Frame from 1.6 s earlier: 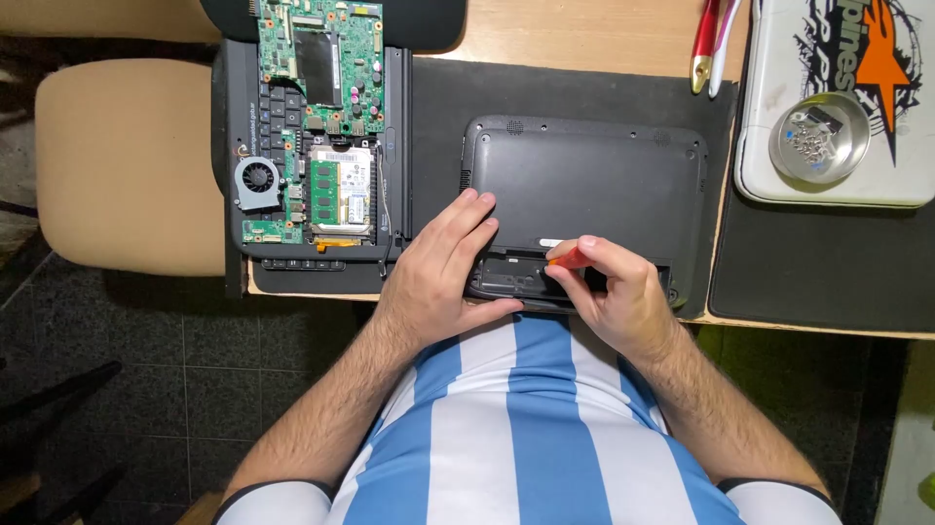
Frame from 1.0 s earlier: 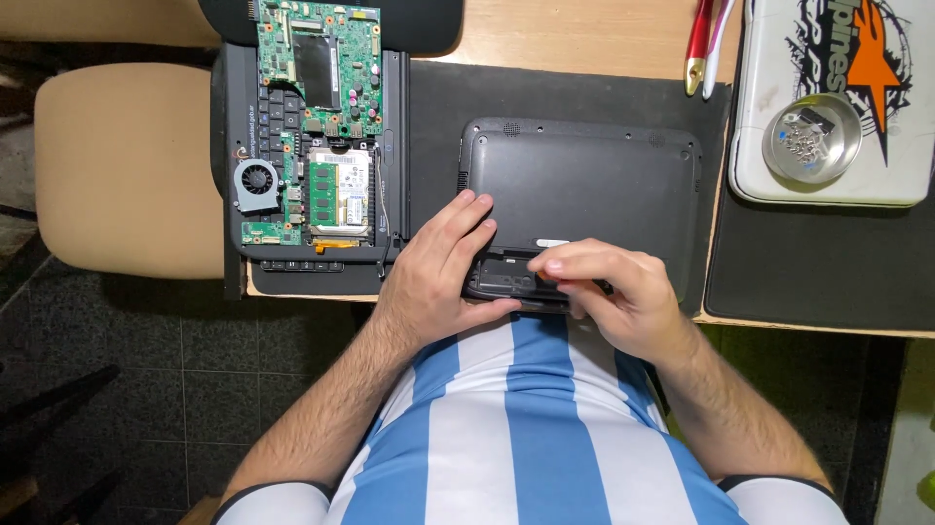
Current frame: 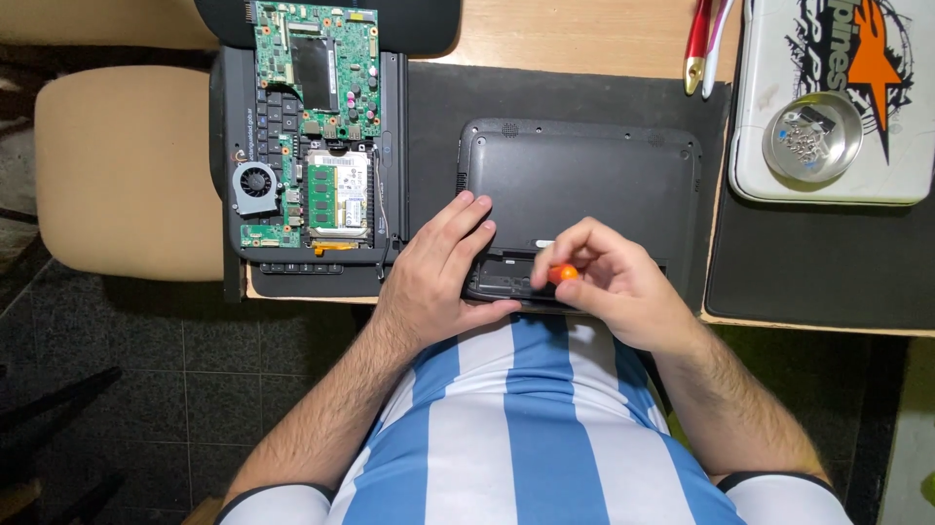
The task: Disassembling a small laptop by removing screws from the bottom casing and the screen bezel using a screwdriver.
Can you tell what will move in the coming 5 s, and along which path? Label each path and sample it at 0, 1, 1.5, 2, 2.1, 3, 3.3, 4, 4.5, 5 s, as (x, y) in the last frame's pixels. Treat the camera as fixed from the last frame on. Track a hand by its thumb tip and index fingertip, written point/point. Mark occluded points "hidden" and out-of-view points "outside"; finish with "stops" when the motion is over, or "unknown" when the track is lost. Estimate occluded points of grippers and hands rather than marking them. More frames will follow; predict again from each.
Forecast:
orange and red screwdriver: (562, 273) (563, 267) (575, 246) (904, 188) (934, 179) (671, 282) (664, 282) (650, 293) (672, 309) (670, 306)
left hand: (523, 301)/(495, 226) (523, 299)/(495, 225) (524, 299)/(496, 225) (523, 298)/(493, 225) (523, 298)/(495, 225) (518, 284)/(494, 223) (516, 279)/(494, 224) stops
right hand: (554, 284)/(555, 262) (538, 298)/(553, 246) (580, 248)/(561, 229) (849, 157)/(858, 162) (885, 145)/(886, 158) (634, 292)/(693, 247) (632, 285)/(684, 253) (660, 301)/(640, 291) (664, 328)/(677, 297) (656, 316)/(662, 296)

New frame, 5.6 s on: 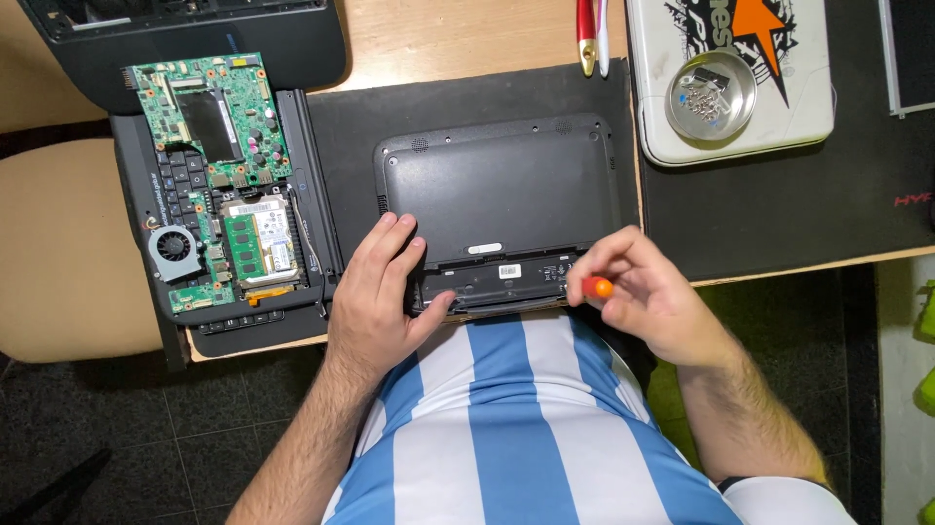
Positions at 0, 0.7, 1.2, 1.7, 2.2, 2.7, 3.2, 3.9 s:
orange and red screwdriver: (595, 287) (593, 291) (601, 270) (685, 230) (829, 105) (694, 193) (541, 286) (532, 295)
right hand: (602, 305)/(587, 266) (616, 301)/(578, 262) (577, 283)/(574, 269) (712, 235)/(702, 211) (792, 86)/(812, 90) (631, 185)/(629, 194) (518, 289)/(537, 256) (521, 303)/(532, 282)

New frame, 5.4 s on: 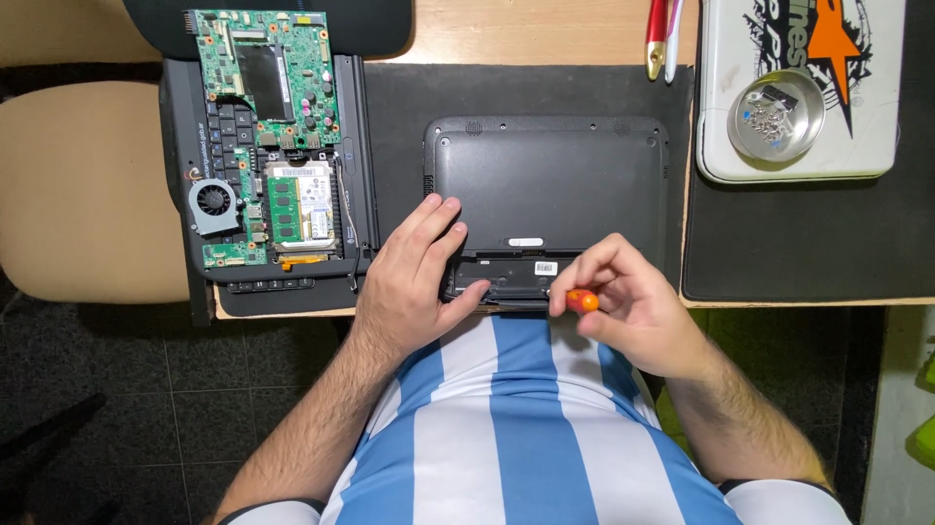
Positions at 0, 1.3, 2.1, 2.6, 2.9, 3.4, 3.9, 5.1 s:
orange and red screwdriver: (579, 300) (570, 278) (594, 261) (587, 260) (591, 258) (759, 215) (902, 121) (518, 277)
right hand: (575, 320)/(574, 282) (547, 312)/(553, 253) (578, 267)/(584, 246) (571, 268)/(575, 249) (575, 265)/(579, 246) (805, 215)/(795, 198) (869, 106)/(874, 105) (503, 281)/(516, 255)

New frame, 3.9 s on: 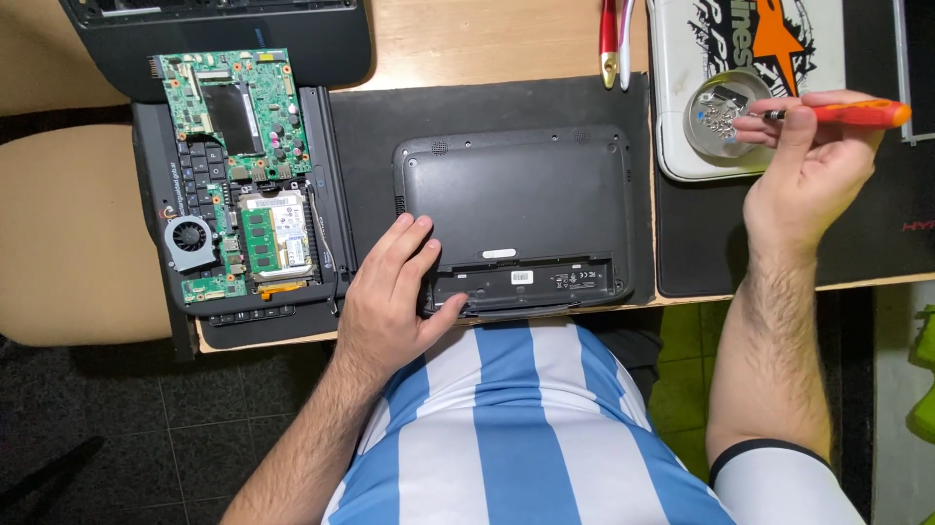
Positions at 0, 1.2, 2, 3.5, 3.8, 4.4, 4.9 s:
orange and red screwdriver: (839, 114) (491, 289) (486, 308) (491, 309) (486, 302) (477, 297) (481, 307)
right hand: (806, 102)/(813, 100) (478, 294)/(486, 268) (485, 327)/(481, 296) (481, 333)/(479, 292) (485, 312)/(468, 287) (484, 298)/(456, 299) (482, 309)/(462, 287)

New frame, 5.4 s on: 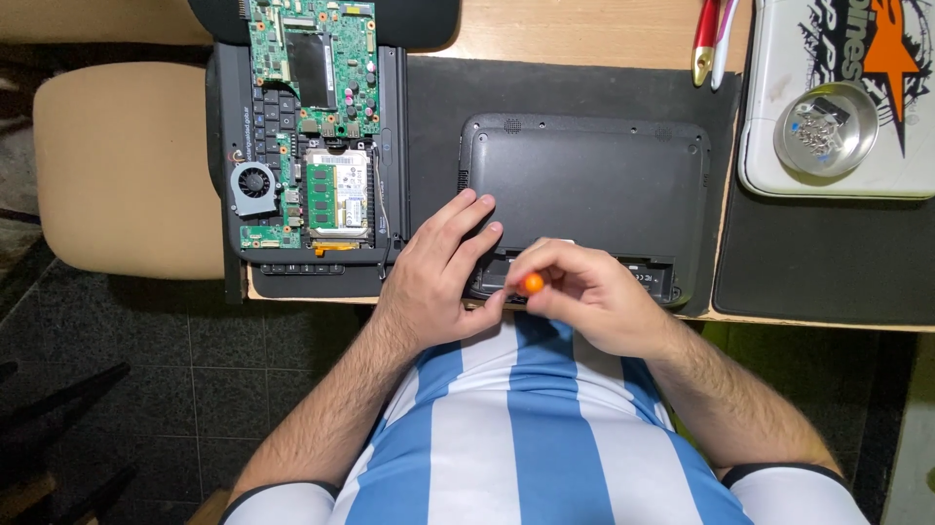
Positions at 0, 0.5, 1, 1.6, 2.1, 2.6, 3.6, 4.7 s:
orange and red screwdriver: (530, 283) (544, 263) (637, 244) outside (834, 228) (750, 253) (774, 259) (712, 259)
left hand: (506, 285)/(503, 227) (506, 286)/(502, 226) (508, 288)/(502, 227) (502, 284)/(500, 227) (502, 284)/(498, 227) (511, 284)/(497, 222) (508, 279)/(500, 271) (519, 271)/(493, 187)
right hand: (522, 298)/(510, 280) (545, 266)/(524, 252) (683, 244)/(650, 220) outside (804, 224)/(764, 224) (728, 247)/(709, 249) (778, 249)/(751, 246) (691, 260)/(671, 251)

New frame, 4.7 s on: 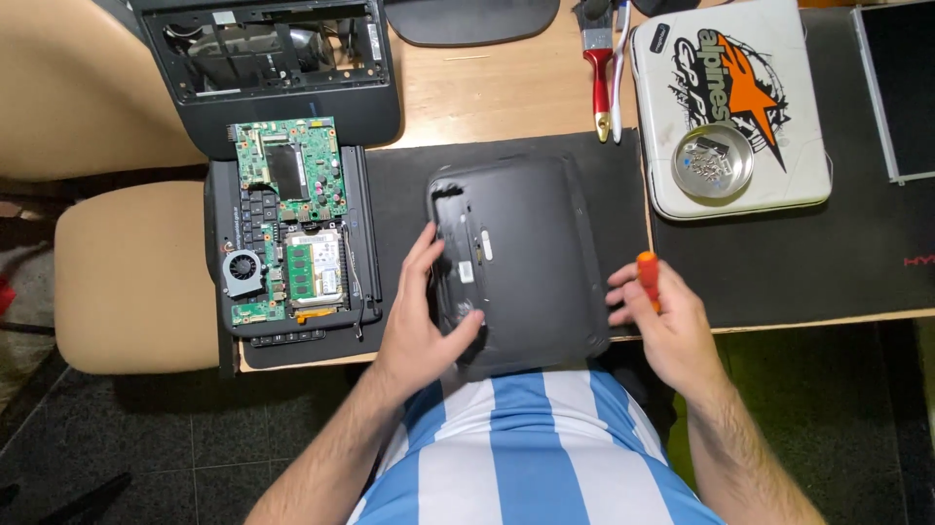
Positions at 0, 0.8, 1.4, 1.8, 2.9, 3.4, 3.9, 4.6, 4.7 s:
orange and red screwdriver: (649, 280) (592, 188) (661, 255) (679, 269) (650, 308) (650, 303) (640, 316) (644, 315) (645, 309)
small dark grey laptop: (517, 267) (514, 266) (531, 265) (518, 241) stops
left hand: (477, 311)/(443, 243) (478, 365)/(466, 277) (465, 347)/(437, 301) (508, 325)/(465, 242) (501, 321)/(473, 252) stops
right hand: (630, 284)/(614, 279) (567, 204)/(586, 196) (626, 275)/(650, 265) (670, 273)/(644, 279) (619, 302)/(665, 292) (643, 307)/(637, 294) (650, 339)/(653, 289) (659, 323)/(653, 311) (667, 309)/(635, 308)

